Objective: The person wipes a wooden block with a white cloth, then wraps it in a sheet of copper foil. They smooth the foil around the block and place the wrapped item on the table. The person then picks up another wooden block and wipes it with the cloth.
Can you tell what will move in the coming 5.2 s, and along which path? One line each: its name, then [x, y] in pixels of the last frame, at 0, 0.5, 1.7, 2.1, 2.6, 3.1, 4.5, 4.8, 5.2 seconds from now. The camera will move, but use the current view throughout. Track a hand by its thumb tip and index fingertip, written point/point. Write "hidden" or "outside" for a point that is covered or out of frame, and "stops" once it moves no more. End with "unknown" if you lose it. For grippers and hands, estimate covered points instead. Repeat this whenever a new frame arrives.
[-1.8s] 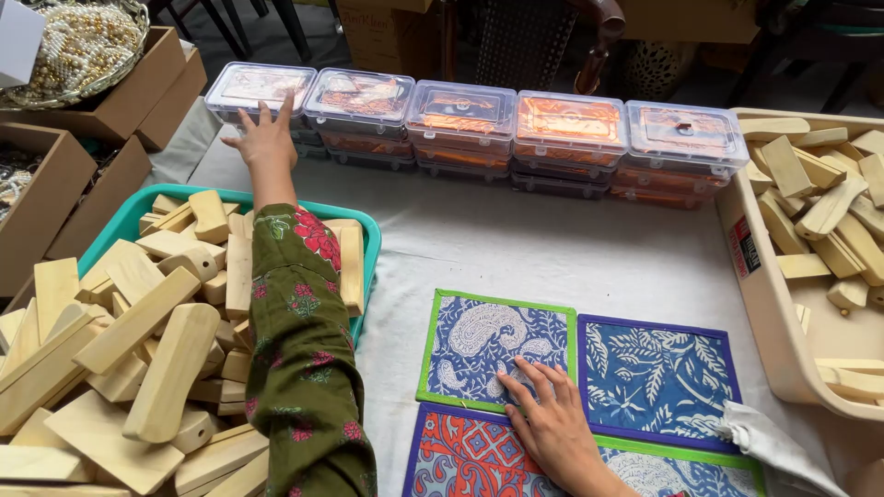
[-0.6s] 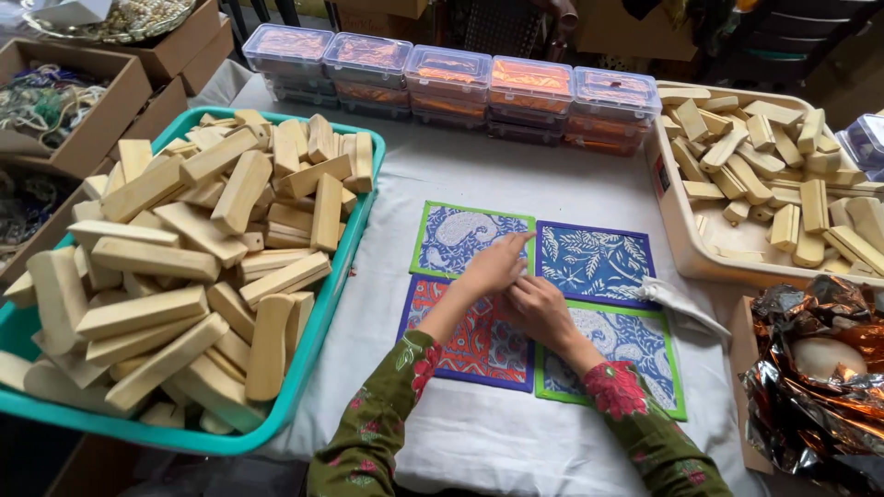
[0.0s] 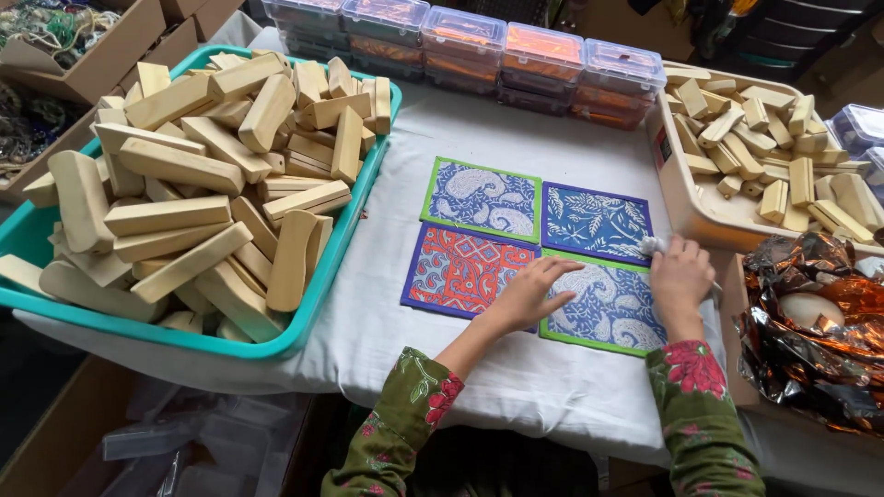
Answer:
white cloth: [660, 250] [560, 254] [550, 263] [553, 262] [545, 274] [545, 277] [545, 210] [556, 225] [576, 234]
pale wooden block: hidden hidden hidden hidden hidden hidden [569, 239] [577, 258] [577, 258]
left hand: [578, 302]/[584, 268] [560, 261]/[523, 222] [575, 315]/[568, 271] [580, 312]/[573, 271] [576, 323]/[569, 278] [577, 325]/[570, 279] [517, 197]/[515, 203] [517, 203]/[519, 211] [561, 227]/[543, 203]
right hand: [656, 254]/[676, 237] [589, 236]/[577, 231] [693, 168]/[733, 145] [813, 242]/[846, 214] [825, 253]/[846, 244] [745, 220]/[787, 201] [562, 243]/[564, 232] [593, 219]/[579, 205] [600, 218]/[599, 203]

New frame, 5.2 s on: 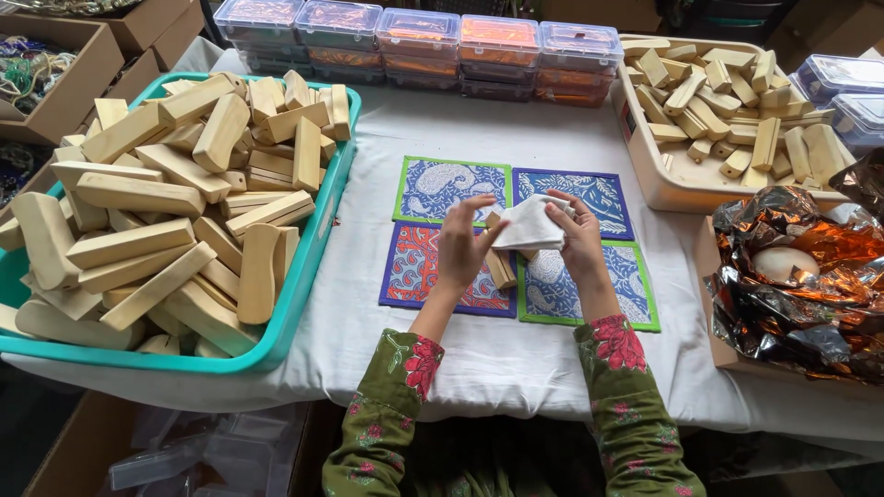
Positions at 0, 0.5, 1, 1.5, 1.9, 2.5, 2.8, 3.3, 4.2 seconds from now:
white cloth: [529, 225] [530, 217] [510, 226] [509, 224] [525, 205] [508, 232] [540, 217] [533, 197] [549, 206]
pale wooden block: [528, 253] [528, 253] [530, 246] [533, 240] [535, 235] [486, 202] [525, 219] [545, 235] [552, 239]
left hand: [509, 222]/[489, 200] [515, 227]/[518, 222] [476, 211]/[462, 193] [489, 217]/[487, 201] [517, 235]/[503, 199] [511, 238]/[476, 177] [507, 225]/[505, 204] [545, 269]/[519, 200] [547, 273]/[549, 245]
right hand: [550, 206]/[549, 191] [562, 215]/[536, 183] [540, 217]/[572, 185] [503, 240]/[504, 202] [541, 205]/[539, 186] [511, 219]/[504, 203] [557, 200]/[548, 197] [561, 200]/[549, 188] [576, 195]/[558, 191]

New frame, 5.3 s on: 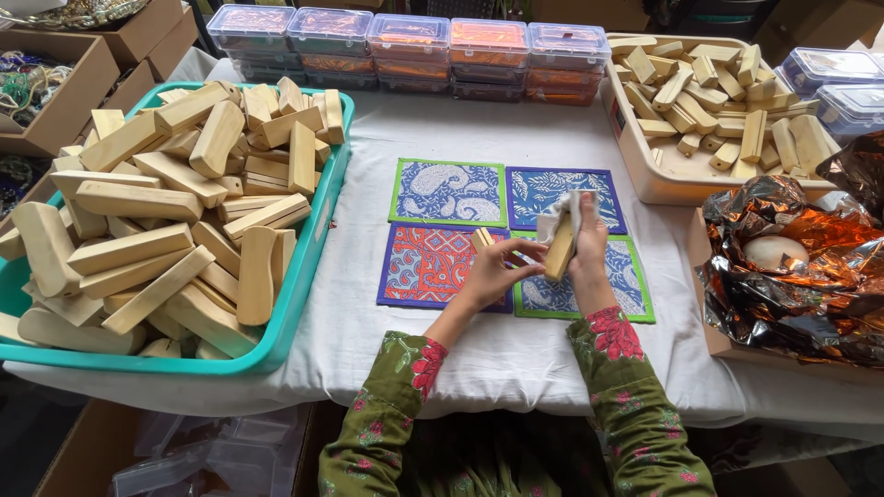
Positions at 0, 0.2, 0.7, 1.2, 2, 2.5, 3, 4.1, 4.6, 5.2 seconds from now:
white cloth: [559, 217] [542, 216] [555, 215] [517, 235] [516, 239] [559, 220] [523, 226] [565, 199] [523, 206] [526, 219]
pale wooden block: [559, 248] [537, 254] [556, 246] [496, 212] [497, 210] [543, 232] [521, 228] [554, 241] [531, 232] [507, 224]
left hand: [542, 271]/[545, 249] [539, 261]/[532, 228] [550, 276]/[534, 219] [514, 227]/[471, 184] [521, 252]/[495, 192] [520, 236]/[512, 201] [532, 257]/[509, 203] [538, 269]/[537, 250] [539, 265]/[510, 200] [504, 221]/[483, 186]
right hand: [588, 196]/[574, 200] [560, 199]/[543, 203] [582, 198]/[554, 205] [523, 215]/[512, 221] [521, 217]/[509, 212] [573, 198]/[563, 198] [540, 211]/[522, 212] [582, 200]/[556, 199] [549, 209]/[521, 205] [530, 214]/[522, 214]

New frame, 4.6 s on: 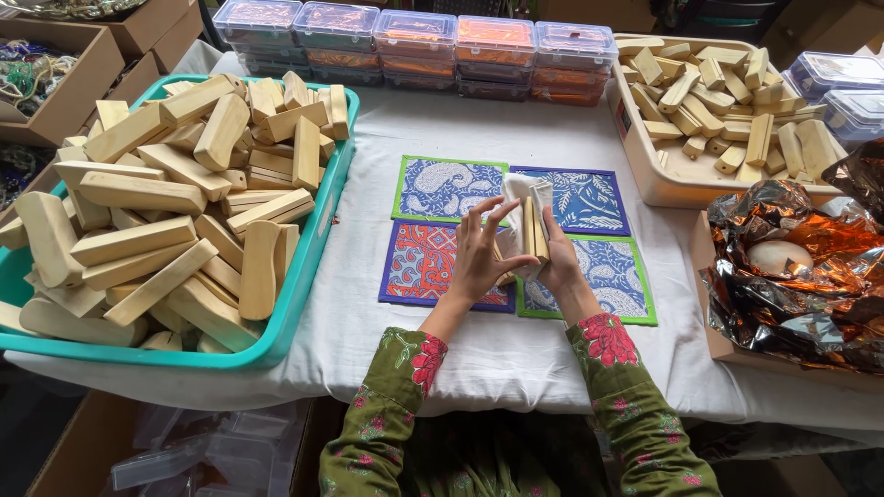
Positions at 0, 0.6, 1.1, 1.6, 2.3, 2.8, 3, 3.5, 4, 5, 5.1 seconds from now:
white cloth: [525, 204] [528, 218] [544, 204] [537, 212] [506, 209] [529, 225] [548, 219] [551, 199] [545, 202] [514, 226] [536, 213]
pale wooden block: [535, 231] [510, 223] [547, 230] [522, 188] [514, 204] [508, 217] stops
pale wooden block: [504, 276] [504, 276] [499, 262] [496, 253] [510, 253] [513, 208] [539, 226] [557, 238] [538, 239] [496, 220] [518, 224]
left hand: [540, 264]/[513, 199] [505, 220]/[485, 184] [541, 263]/[530, 209] [532, 282]/[485, 203] [528, 274]/[516, 208] [524, 250]/[484, 189] [521, 246]/[511, 208] [541, 267]/[538, 251] [546, 274]/[522, 203] [515, 237]/[474, 177] [518, 237]/[504, 192]
right hand: [551, 209]/[523, 203] [532, 213]/[524, 213] [568, 204]/[546, 202] [533, 215]/[540, 196] [513, 225]/[509, 203] [530, 224]/[524, 213] [557, 206]/[549, 204] [576, 198]/[559, 194] [565, 203]/[547, 197] [519, 221]/[512, 216] [545, 209]/[536, 205]

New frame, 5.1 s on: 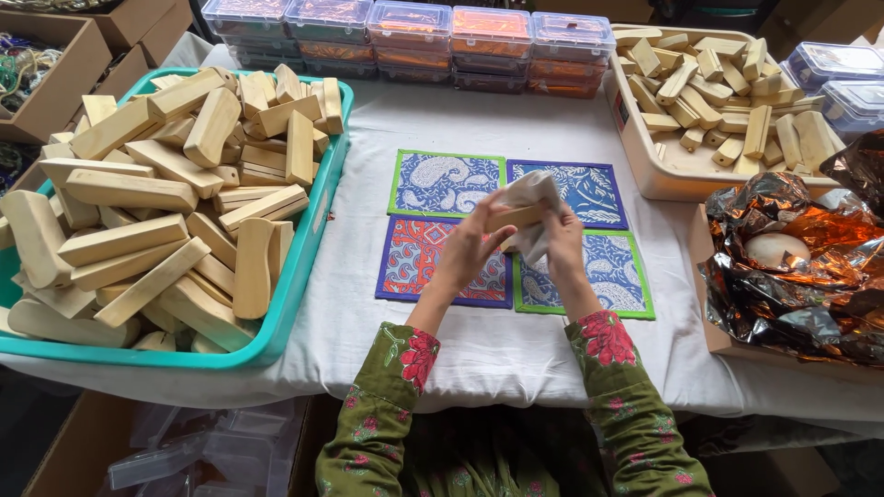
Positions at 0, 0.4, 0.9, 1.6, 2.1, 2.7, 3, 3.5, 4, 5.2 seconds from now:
white cloth: [533, 207] [545, 191] [524, 214] [548, 197] [520, 219] [522, 213] [514, 213] [549, 195] [513, 211] [535, 212]
pale wooden block: [515, 220] [548, 227] [505, 195] [544, 215] [508, 198] [503, 216] [498, 213] [552, 235] [532, 200] [522, 221]
left hand: [515, 232]/[500, 186] [538, 262]/[545, 226] [512, 218]/[489, 186] [535, 252]/[544, 236] [520, 236]/[516, 199] [508, 219]/[483, 183] [492, 208]/[472, 192] [540, 269]/[536, 229] [521, 237]/[475, 182] [511, 231]/[498, 216]
right hand: [542, 202]/[533, 199] [571, 199]/[555, 198] [530, 209]/[521, 202] [582, 201]/[549, 196] [529, 212]/[517, 204] [537, 205]/[525, 202] [524, 211]/[520, 201] [573, 202]/[560, 198] [538, 203]/[522, 198] [566, 195]/[539, 203]

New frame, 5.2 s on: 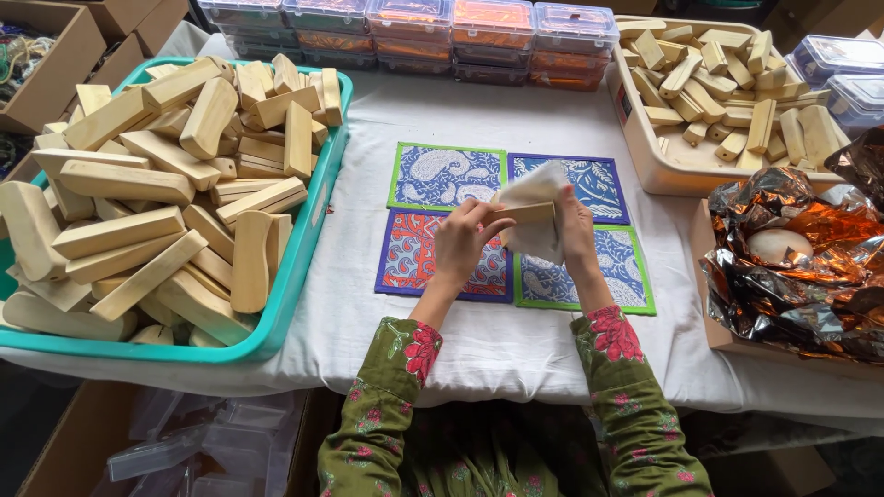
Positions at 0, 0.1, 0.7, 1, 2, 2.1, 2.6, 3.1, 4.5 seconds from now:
white cloth: [536, 204] [546, 193] [523, 189] [507, 194] [519, 212] [519, 214] [526, 218] [554, 198] [539, 200]
pale wooden block: hidden hidden hidden hidden [506, 248] [503, 243] [505, 248] [483, 232] [483, 232]
pale wooden block: [524, 214] [520, 203] [533, 209] [512, 230] [532, 239] [532, 243] [523, 229] [513, 214] [543, 218]
left hand: [512, 224]/[499, 208] [513, 219]/[496, 222] [534, 246]/[511, 197] [530, 257]/[510, 183] [528, 262]/[506, 222] [528, 249]/[502, 223] [533, 267]/[498, 195] [533, 246]/[495, 187] [539, 252]/[539, 214]
right hand: [568, 187]/[541, 196] [580, 188]/[544, 182] [545, 196]/[536, 180] [520, 212]/[509, 203] [540, 221]/[529, 210] [541, 220]/[530, 209] [541, 203]/[527, 202] [588, 190]/[564, 176] [564, 193]/[543, 189]

